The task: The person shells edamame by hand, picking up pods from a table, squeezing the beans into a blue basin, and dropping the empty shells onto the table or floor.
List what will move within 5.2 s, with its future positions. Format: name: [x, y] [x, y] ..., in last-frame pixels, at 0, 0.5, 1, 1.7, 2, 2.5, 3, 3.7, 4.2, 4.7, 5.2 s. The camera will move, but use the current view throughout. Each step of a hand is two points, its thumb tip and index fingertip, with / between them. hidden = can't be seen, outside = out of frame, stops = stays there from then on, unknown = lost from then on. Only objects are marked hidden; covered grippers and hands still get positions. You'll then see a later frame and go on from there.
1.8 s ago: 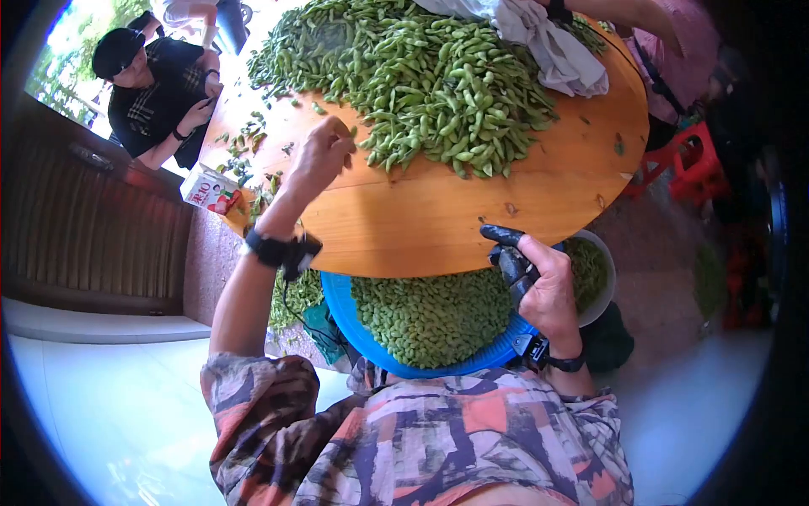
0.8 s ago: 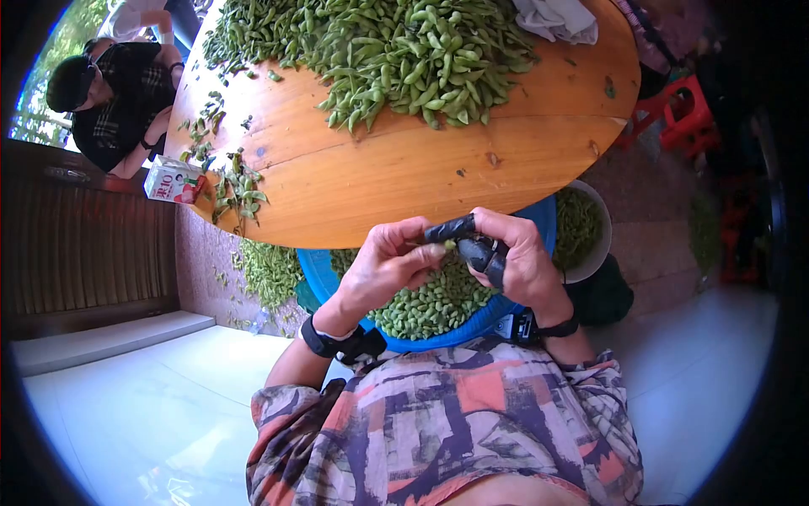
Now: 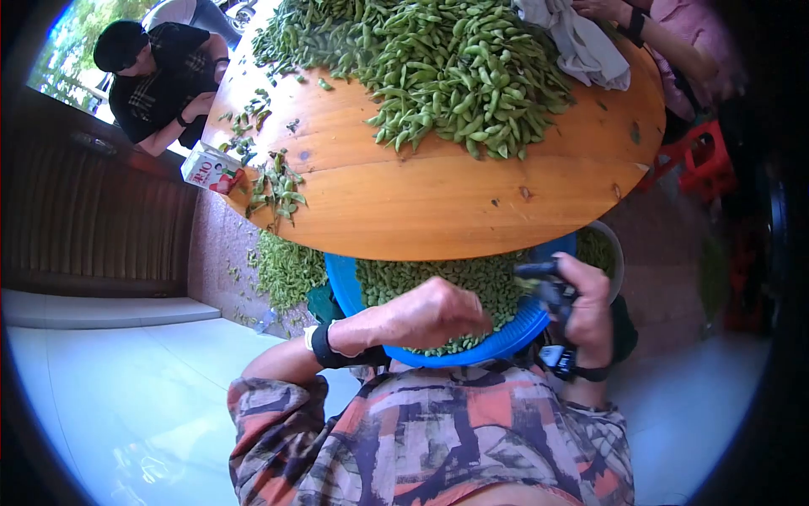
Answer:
green edamame pod: [325, 85] [342, 95] [363, 107] [501, 240] [513, 248] [493, 251] [473, 257] [561, 262] hidden hidden hidden
green edamame pod: hidden hidden hidden hidden hidden hidden hidden hidden hidden [492, 185] [505, 218]
left hand: [471, 331]/[483, 332] [336, 77]/[322, 86] [360, 117]/[364, 111] [483, 253]/[480, 250] [491, 260]/[489, 263] [483, 245]/[487, 259] [469, 258]/[483, 249] [463, 325]/[475, 319] [372, 38]/[361, 39] [480, 194]/[482, 183] [499, 230]/[486, 227]
right hand: [544, 289]/[537, 273] [643, 290]/[636, 253] [576, 252]/[569, 227] [516, 251]/[506, 248] [527, 254]/[508, 255] [504, 271]/[498, 254] [490, 285]/[491, 263] [598, 286]/[578, 251] [633, 286]/[633, 257] [549, 221]/[533, 188] [533, 223]/[509, 210]

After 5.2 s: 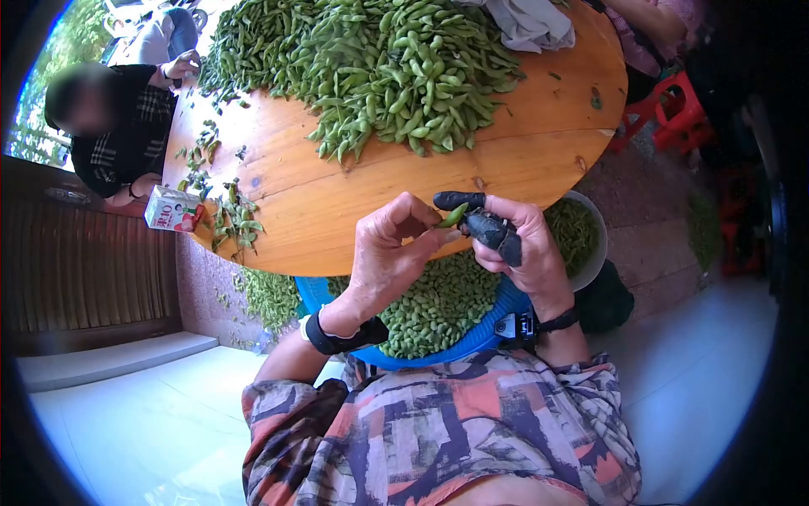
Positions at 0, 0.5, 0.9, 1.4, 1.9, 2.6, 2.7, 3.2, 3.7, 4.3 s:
green edamame pod: [454, 216] [467, 228] [464, 219] [460, 228] [440, 221] [458, 261] [455, 263] [439, 272] [441, 272] [449, 273]
left hand: [450, 230]/[435, 230] [460, 241]/[450, 239] [460, 237]/[446, 236] [456, 247]/[443, 229] [450, 236]/[458, 226] [457, 266]/[457, 290] [456, 267]/[456, 290] [445, 277]/[442, 301] [434, 272]/[450, 290] [446, 279]/[456, 282]
right hand: [484, 218]/[457, 207] [488, 228]/[462, 215] [488, 231]/[465, 222] [482, 240]/[472, 246] [498, 256]/[482, 233] [476, 240]/[445, 239] [471, 247]/[444, 241] [450, 270]/[430, 248] [453, 269]/[442, 239] [459, 269]/[447, 238]

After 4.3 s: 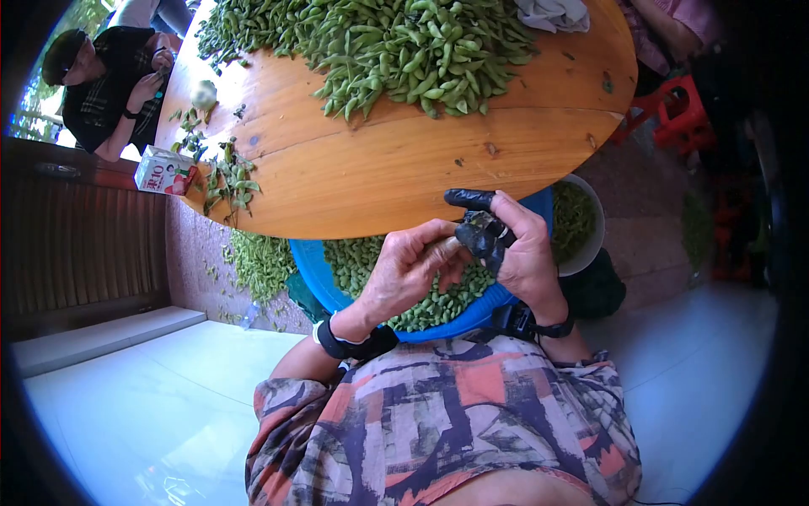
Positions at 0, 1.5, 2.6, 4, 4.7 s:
green edamame pod: [460, 239] [449, 253] hidden hidden hidden
green edamame pod: hidden hidden hidden [468, 225] [458, 206]
left hand: [457, 245]/[467, 250] [453, 258]/[458, 242] [377, 65]/[371, 64] [451, 220]/[445, 210] [445, 215]/[430, 205]
right hand: [472, 235]/[460, 202] [462, 258]/[452, 222] [608, 221]/[603, 200] [483, 234]/[474, 224] [470, 226]/[460, 226]

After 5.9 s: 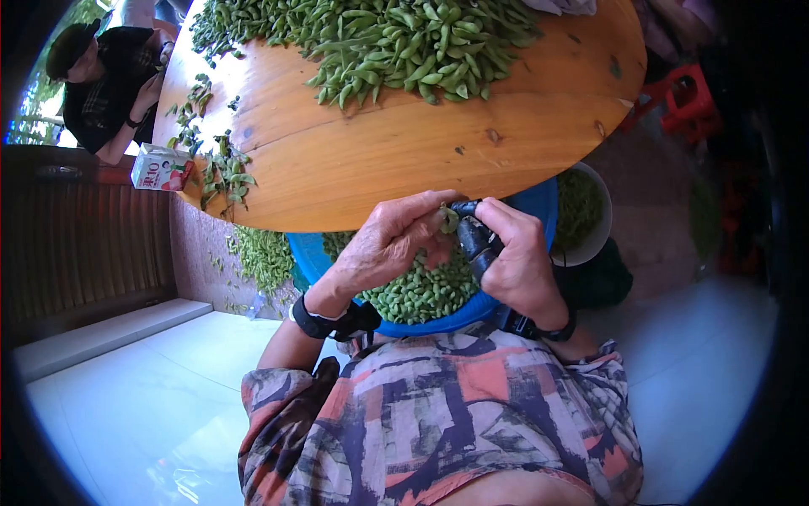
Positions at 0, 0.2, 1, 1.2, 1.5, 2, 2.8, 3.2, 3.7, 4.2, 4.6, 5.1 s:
green edamame pod: [449, 220] [441, 203] [610, 179] hidden hidden hidden hidden hidden hidden hidden hidden hidden
green edamame pod: hidden hidden hidden hidden hidden hidden hidden [413, 101] [449, 156] [464, 187] [459, 188] [451, 192]
left hand: [439, 221]/[462, 202] [439, 211]/[467, 189] [399, 201]/[414, 193] [354, 84]/[365, 73] [355, 82]/[365, 72] [455, 202]/[459, 204] [359, 66]/[365, 58] [394, 107]/[401, 113] [436, 165]/[435, 169] [453, 205]/[455, 193] [447, 189]/[459, 200] [455, 232]/[453, 201]
right hand: [476, 245]/[465, 220] [467, 249]/[462, 212] [620, 205]/[615, 182] [640, 227]/[638, 190] [596, 204]/[587, 171] [486, 213]/[469, 184] [645, 221]/[643, 194] [500, 181]/[477, 168] [474, 173]/[453, 160] [498, 182]/[466, 182] [486, 213]/[475, 209] [482, 216]/[474, 188]

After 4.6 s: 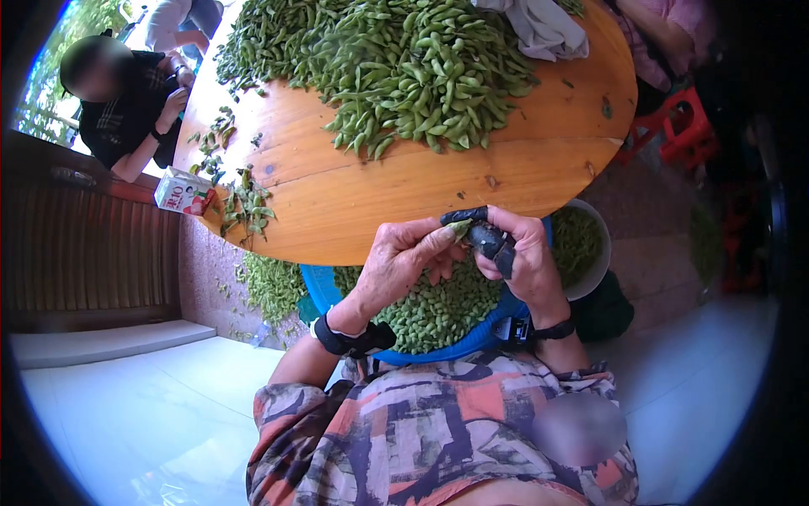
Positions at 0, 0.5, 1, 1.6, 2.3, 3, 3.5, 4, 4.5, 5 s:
green edamame pod: [459, 229] [452, 232] [609, 239] hidden hidden hidden hidden hidden hidden hidden
green edamame pod: hidden hidden hidden [363, 9] [443, 181] [467, 210] [463, 216] [455, 208] [455, 206] [466, 215]
left hand: [449, 230]/[459, 239] [455, 267]/[454, 241] [452, 290]/[466, 285] [370, 12]/[371, 2] [429, 195]/[427, 188] [451, 216]/[448, 194] [462, 218]/[460, 195] [455, 216]/[471, 191] [454, 219]/[473, 187] [458, 223]/[478, 201]
right hand: [482, 251]/[472, 247] [479, 253]/[471, 229] [618, 249]/[618, 234] [623, 233]/[619, 217] [462, 196]/[440, 176] [495, 208]/[470, 208] [481, 236]/[475, 217] [471, 241]/[474, 215] [465, 251]/[474, 220] [490, 233]/[483, 208]

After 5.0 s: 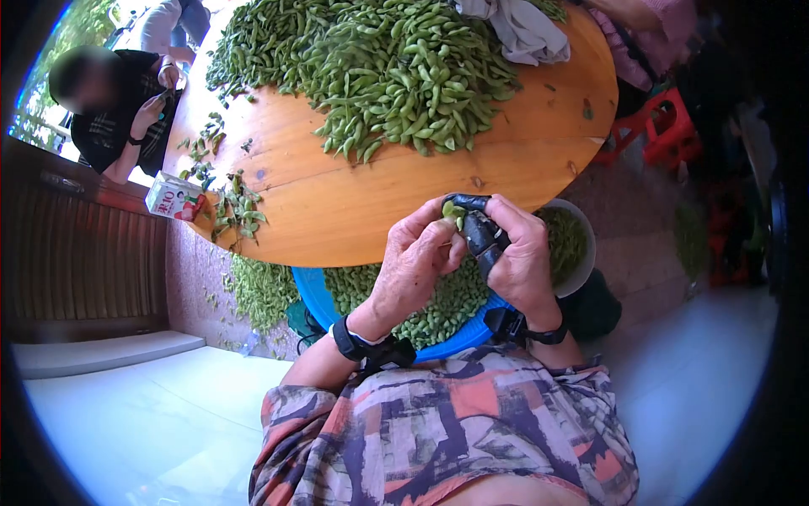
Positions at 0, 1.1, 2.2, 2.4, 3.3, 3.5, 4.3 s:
green edamame pod: [454, 213] [483, 208] [468, 213] [459, 210] [483, 234] [484, 225] [452, 213]
left hand: [447, 220]/[465, 199] [462, 235]/[457, 208] [459, 228]/[459, 224] [454, 228]/[453, 223] [468, 248]/[470, 247] [473, 242]/[469, 240] [447, 227]/[457, 246]
right hand: [477, 228]/[470, 205] [513, 207]/[492, 190] [496, 248]/[483, 241] [493, 239]/[482, 223] [504, 241]/[480, 235] [494, 249]/[478, 233] [464, 260]/[463, 239]

